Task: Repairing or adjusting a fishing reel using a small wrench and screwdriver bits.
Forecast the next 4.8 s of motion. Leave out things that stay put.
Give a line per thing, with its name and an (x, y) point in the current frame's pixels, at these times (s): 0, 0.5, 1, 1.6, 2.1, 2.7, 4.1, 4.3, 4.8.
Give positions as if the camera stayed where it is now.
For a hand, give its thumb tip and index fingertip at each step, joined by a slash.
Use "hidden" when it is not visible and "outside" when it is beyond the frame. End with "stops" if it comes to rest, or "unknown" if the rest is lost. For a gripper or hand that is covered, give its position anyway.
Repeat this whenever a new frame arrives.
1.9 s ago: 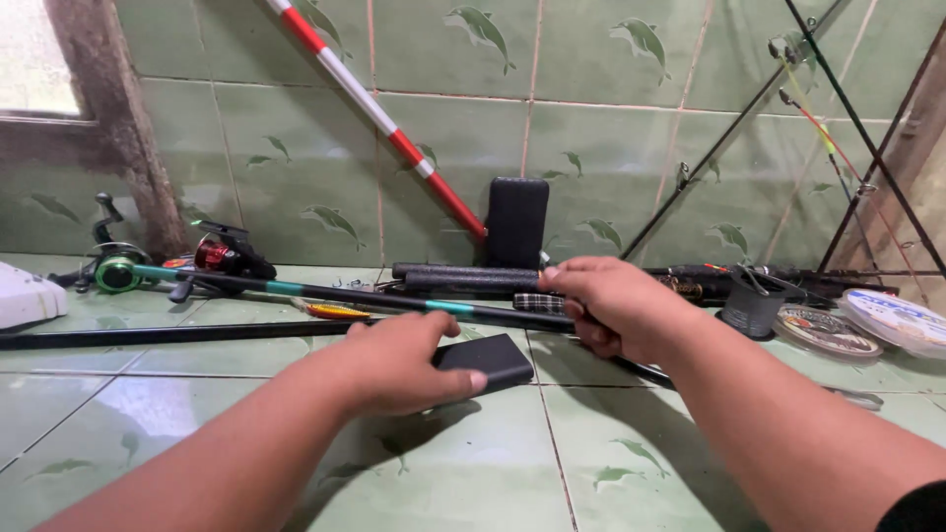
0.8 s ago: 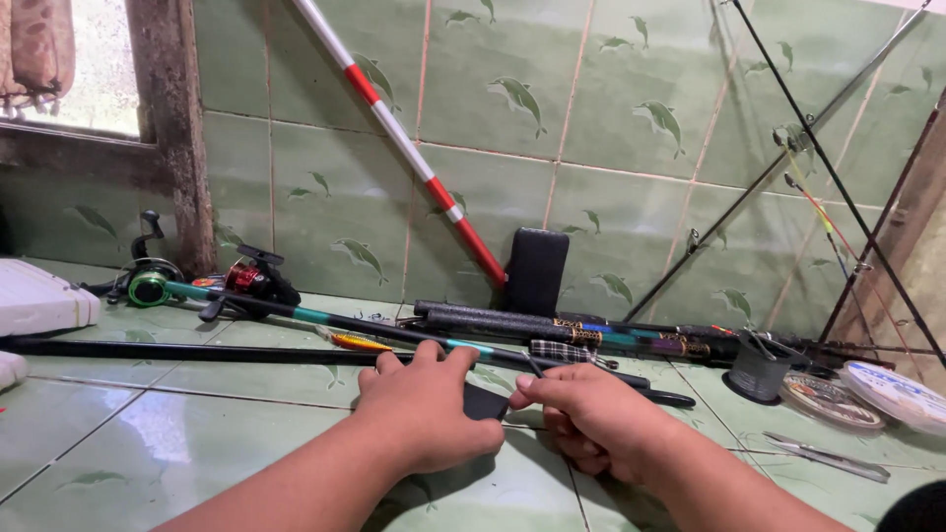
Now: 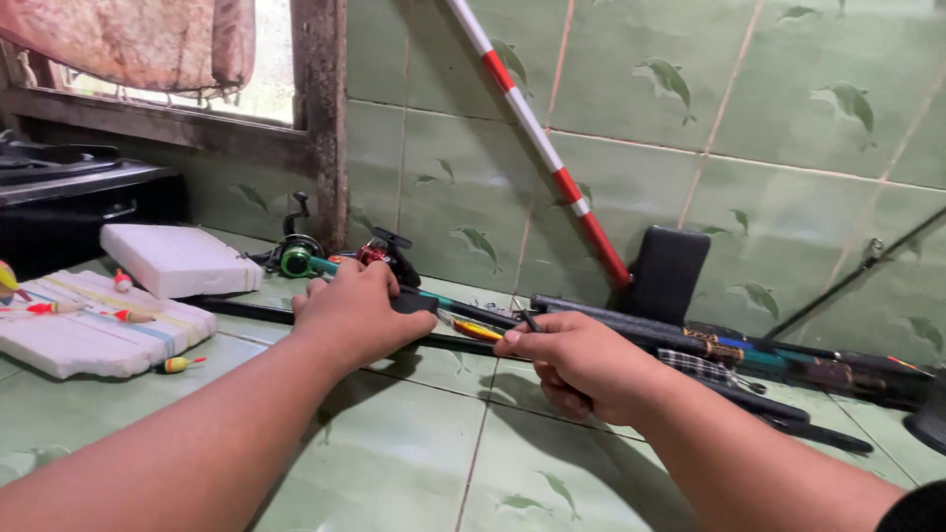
dark grey flat power bank: (406, 303) (308, 305) (239, 288) (236, 285) (243, 288) (243, 287) (342, 313) stops
thin black screwdriver: (532, 324) (422, 255) (393, 229) (381, 235) (383, 250) (439, 231) (745, 391) (740, 387) (730, 396)
black spinning reel body: (390, 263) (390, 263) (390, 263) (388, 263) (391, 236) (441, 220) (595, 385) (598, 398) (604, 382)
red reel spool: (371, 256) (371, 256) (371, 256) (368, 253) (367, 232) (425, 200) (580, 336) (588, 345) (587, 333)
left hand: (429, 319)/(393, 298) (334, 310)/(311, 304) (318, 308)/(314, 302) (320, 306)/(312, 292) (327, 307)/(317, 291) (329, 307)/(318, 290) (604, 387)/(614, 360) (612, 397)/(612, 364) (640, 383)/(622, 356)
right hand: (509, 338)/(506, 353) (413, 272)/(418, 279) (385, 242)/(386, 242) (389, 260)/(375, 253) (404, 264)/(394, 255) (444, 249)/(428, 230) (709, 405)/(701, 384) (702, 404)/(690, 381) (721, 413)/(717, 391)

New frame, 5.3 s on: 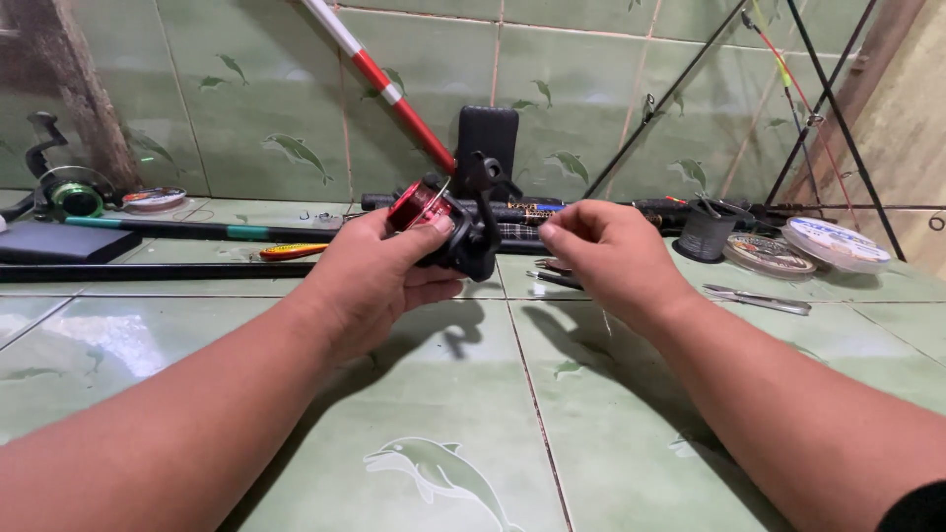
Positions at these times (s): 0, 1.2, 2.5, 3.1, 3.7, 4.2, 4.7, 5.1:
black spinning reel body: (467, 239) (548, 298) (545, 301) (540, 298) (534, 294) stops
red reel spool: (418, 210) (495, 284) (497, 283) (492, 277) (490, 273) (493, 273) (491, 270) (487, 278)
left hand: (453, 221)/(446, 217) (476, 244)/(457, 282) (462, 265)/(466, 272) (460, 268)/(470, 262) (451, 276)/(464, 263) (466, 260)/(465, 254) (455, 256)/(459, 260) (458, 259)/(450, 292)
right hand: (550, 234)/(545, 232) (528, 272)/(527, 302) (515, 263)/(524, 295) (509, 263)/(521, 291) (505, 285)/(503, 274) (508, 289)/(507, 276) (505, 281)/(504, 271) (510, 280)/(507, 279)

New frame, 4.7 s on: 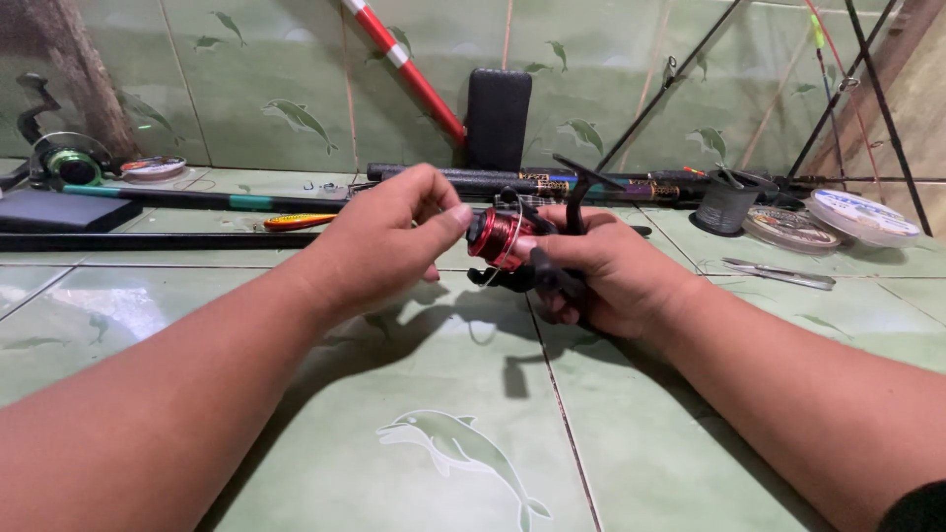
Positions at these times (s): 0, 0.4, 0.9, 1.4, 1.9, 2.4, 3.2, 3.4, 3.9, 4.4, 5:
black spinning reel body: (538, 260) (536, 264) (547, 262) (544, 261) (538, 263) (539, 260) (551, 257) (546, 256) (556, 255) (553, 249) (543, 258)
left hand: (461, 222)/(464, 227) (464, 226)/(455, 260) (469, 233)/(475, 224) (462, 229)/(465, 254) (464, 226)/(461, 262) (492, 240)/(485, 241) (465, 228)/(464, 237) (467, 221)/(467, 255) (467, 235)/(470, 219) (457, 233)/(470, 199) (459, 232)/(465, 227)
right hand: (512, 248)/(511, 239) (517, 248)/(515, 248) (526, 223)/(523, 245) (525, 258)/(519, 246) (521, 251)/(516, 245) (520, 250)/(517, 249) (528, 243)/(523, 238) (525, 247)/(520, 239) (538, 238)/(529, 236) (533, 234)/(524, 229) (523, 244)/(515, 235)

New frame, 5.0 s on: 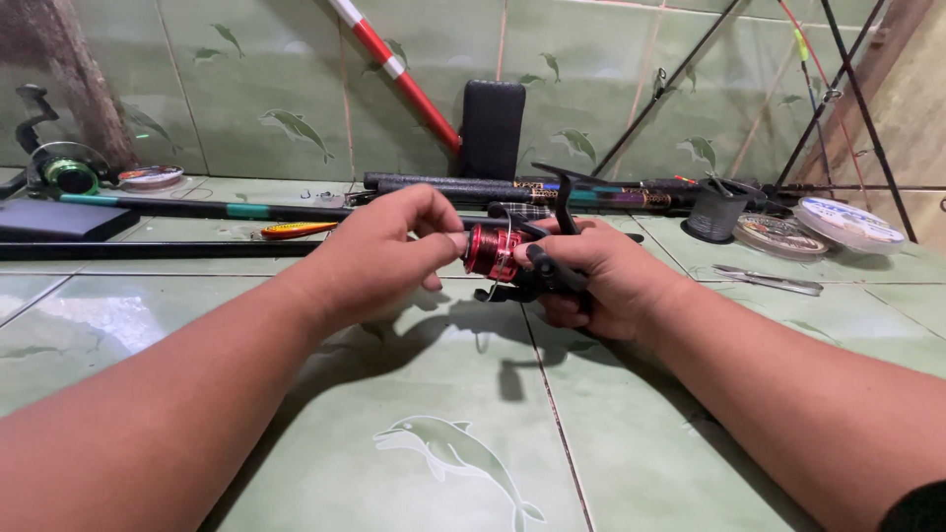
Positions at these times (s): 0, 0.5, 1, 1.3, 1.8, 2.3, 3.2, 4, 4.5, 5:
black spinning reel body: (537, 269) (533, 276) (541, 268) (535, 276) (540, 268) (542, 265) (478, 269) (132, 273) (230, 269) (503, 243)
red reel spool: (491, 251) (486, 258) (494, 249) (486, 259) (482, 243) (406, 264) (383, 263) outside outside (12, 269)
left hand: (453, 244)/(459, 238) (458, 251)/(451, 277) (451, 251)/(460, 242) (456, 250)/(448, 277) (481, 242)/(481, 237) (418, 285)/(413, 268) (394, 280)/(397, 256) outside (112, 204)/(128, 171) (451, 169)/(449, 182)
right hand: (517, 256)/(508, 246) (515, 266)/(512, 259) (520, 249)/(522, 252) (519, 264)/(514, 254) (518, 247)/(499, 234) (524, 234)/(506, 231) (453, 238)/(445, 234) (87, 248)/(94, 248) (238, 265)/(188, 231) (501, 242)/(484, 213)

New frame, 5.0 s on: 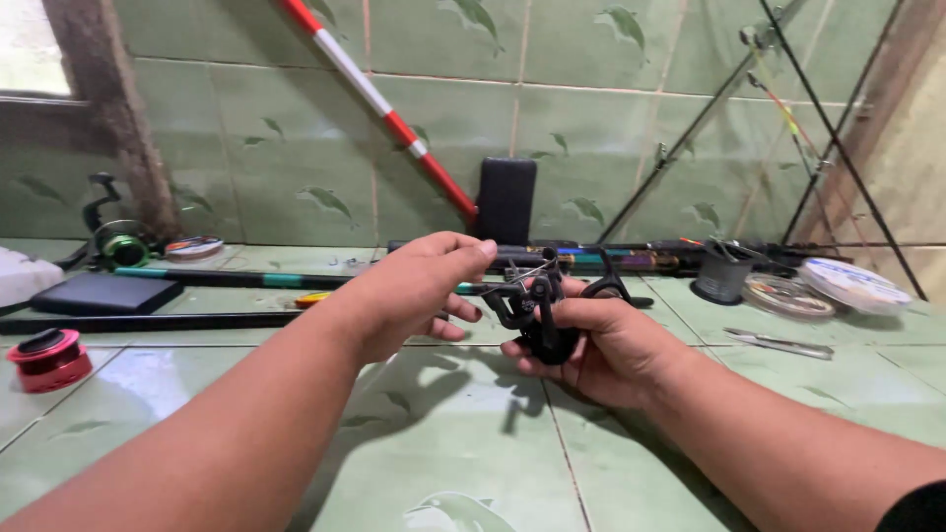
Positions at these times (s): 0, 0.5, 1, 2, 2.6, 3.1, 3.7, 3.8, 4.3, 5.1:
black spinning reel body: (541, 318) (566, 330) (559, 338) (584, 328) (571, 325) (533, 312) (466, 267) (464, 266) (462, 281) (453, 287)
left hand: (493, 251)/(488, 258) (520, 308)/(520, 311) (506, 316)/(505, 310) (480, 381)/(481, 366) (483, 335)/(511, 310) (559, 308)/(557, 314) (478, 276)/(445, 266) (476, 285)/(448, 268) (476, 313)/(465, 259) (466, 318)/(458, 268)
right hand: (539, 317)/(521, 287) (557, 314)/(552, 313) (548, 320)/(544, 320) (573, 313)/(571, 312) (566, 304)/(554, 294) (551, 288)/(524, 309) (605, 297)/(603, 291) (608, 305)/(606, 300) (594, 275)/(592, 275) (580, 273)/(595, 275)

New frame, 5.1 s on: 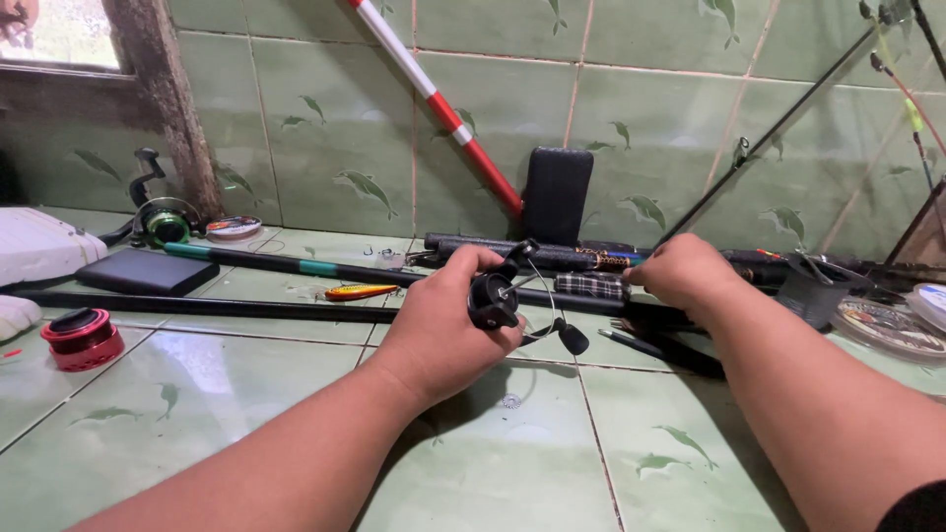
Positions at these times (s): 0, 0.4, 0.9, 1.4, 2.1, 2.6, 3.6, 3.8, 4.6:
black spinning reel body: (497, 296) (495, 292) (495, 280) (490, 278) (543, 300) (553, 302) (574, 348) (534, 301) (520, 313)
small silver wrench: hidden (642, 250) (592, 307) (605, 260) (592, 271) (597, 270) (603, 272) (630, 236) (556, 317)
left hand: (510, 331)/(502, 274) (511, 330)/(500, 273) (512, 312)/(490, 259) (513, 299)/(502, 254) (558, 315)/(549, 296) (553, 290)/(526, 269) (576, 393)/(577, 346) (549, 339)/(533, 294) (524, 339)/(547, 285)
right hand: (629, 280)/(645, 283) (661, 238)/(647, 245) (645, 331)/(601, 302) (625, 293)/(621, 301) (590, 304)/(582, 273) (597, 291)/(591, 292) (594, 293)/(587, 266) (637, 268)/(629, 243) (587, 329)/(591, 354)

